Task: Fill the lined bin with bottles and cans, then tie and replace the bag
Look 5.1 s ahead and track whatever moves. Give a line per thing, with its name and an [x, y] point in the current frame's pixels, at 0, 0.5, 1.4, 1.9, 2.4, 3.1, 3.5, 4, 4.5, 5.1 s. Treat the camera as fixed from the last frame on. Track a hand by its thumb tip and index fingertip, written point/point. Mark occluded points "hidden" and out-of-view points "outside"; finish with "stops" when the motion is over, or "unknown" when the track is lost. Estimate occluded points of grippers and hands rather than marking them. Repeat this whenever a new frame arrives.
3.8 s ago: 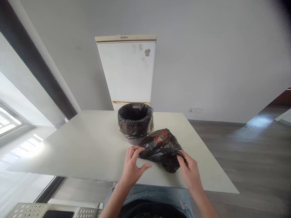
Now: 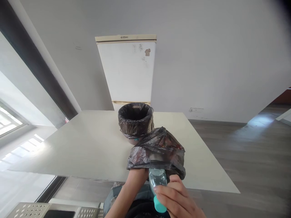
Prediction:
clear bottle with teal cap: [158, 187] [164, 197] [79, 137] [85, 129] [92, 131] [111, 130] [90, 125] [92, 128] stops

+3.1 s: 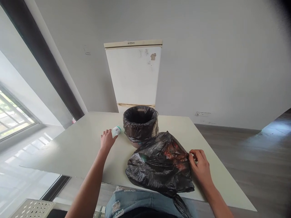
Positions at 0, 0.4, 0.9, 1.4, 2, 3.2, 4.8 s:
clear bottle with teal cap: [115, 132] [96, 126] [98, 129] stops
left hand: [116, 135]/[113, 132] [106, 133]/[100, 133] [107, 135]/[98, 134] [123, 158]/[124, 157] [146, 174]/[151, 170] [139, 166]/[142, 168] unknown
right hand: [190, 154]/[190, 155] [190, 154]/[190, 155] [191, 154]/[191, 155] [191, 154]/[191, 155] [191, 154]/[190, 156] [182, 163]/[179, 151] [188, 155]/[184, 152]

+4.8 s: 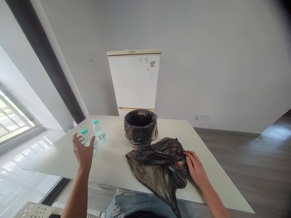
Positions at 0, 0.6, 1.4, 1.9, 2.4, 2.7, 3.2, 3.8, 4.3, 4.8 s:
loose black plastic bag: [160, 166] [159, 165] [161, 162] [161, 164] [161, 163] [162, 164] [162, 162] [168, 165] [162, 168] [162, 168]
orange soda can: hidden hidden hidden hidden hidden hidden hidden [157, 174] [110, 145] [113, 138]
right hand: [187, 157]/[182, 154] [188, 156]/[185, 150] [190, 155]/[187, 158] [192, 155]/[190, 160] stops

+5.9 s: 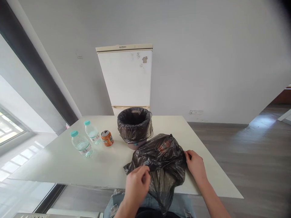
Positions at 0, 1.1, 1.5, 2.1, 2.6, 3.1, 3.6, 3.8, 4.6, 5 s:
loose black plastic bag: [158, 163] [158, 163] [157, 162] [158, 161] [161, 166] [162, 171] [159, 171] stops
orange soda can: hidden hidden hidden hidden [163, 176] [112, 152] [95, 153] [96, 152] [97, 151] [97, 150]
left hand: [144, 170]/[149, 169] [158, 151]/[158, 145] unknown

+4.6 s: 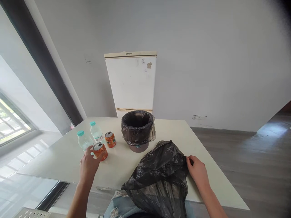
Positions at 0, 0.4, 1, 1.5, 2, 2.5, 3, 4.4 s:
loose black plastic bag: [160, 176] [160, 176] [160, 171] [154, 180] [165, 171] [166, 164] [165, 164] [169, 166]
left hand: [103, 150]/[93, 146] [112, 158]/[110, 156] [127, 156]/[128, 154] [145, 173]/[144, 175] [145, 161]/[144, 163] [134, 159]/[135, 159] [134, 160]/[134, 158] [155, 168]/[159, 161]
right hand: [187, 157]/[187, 163] [190, 160]/[189, 156] [193, 161]/[193, 162] [184, 170]/[182, 160] [190, 156]/[189, 161] [197, 154]/[197, 155] [202, 155]/[200, 158] [207, 160]/[206, 160]

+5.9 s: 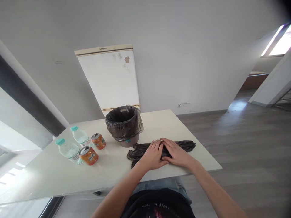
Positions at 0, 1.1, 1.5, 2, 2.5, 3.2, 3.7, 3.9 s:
loose black plastic bag: [160, 151] [163, 150] [159, 152] [162, 150] [160, 150] [166, 148] [167, 146] [165, 144]
left hand: [169, 163]/[165, 145] [152, 154]/[152, 144] [184, 151]/[179, 141] [163, 156]/[159, 145] [143, 161]/[140, 149] [158, 157]/[154, 142] [148, 157]/[146, 149] [149, 157]/[147, 148]
right hand: [164, 156]/[161, 142] [181, 144]/[177, 137] [183, 144]/[178, 137] [182, 143]/[179, 136] [182, 143]/[179, 136] [189, 140]/[190, 142] [189, 137]/[189, 139] [186, 137]/[184, 138]

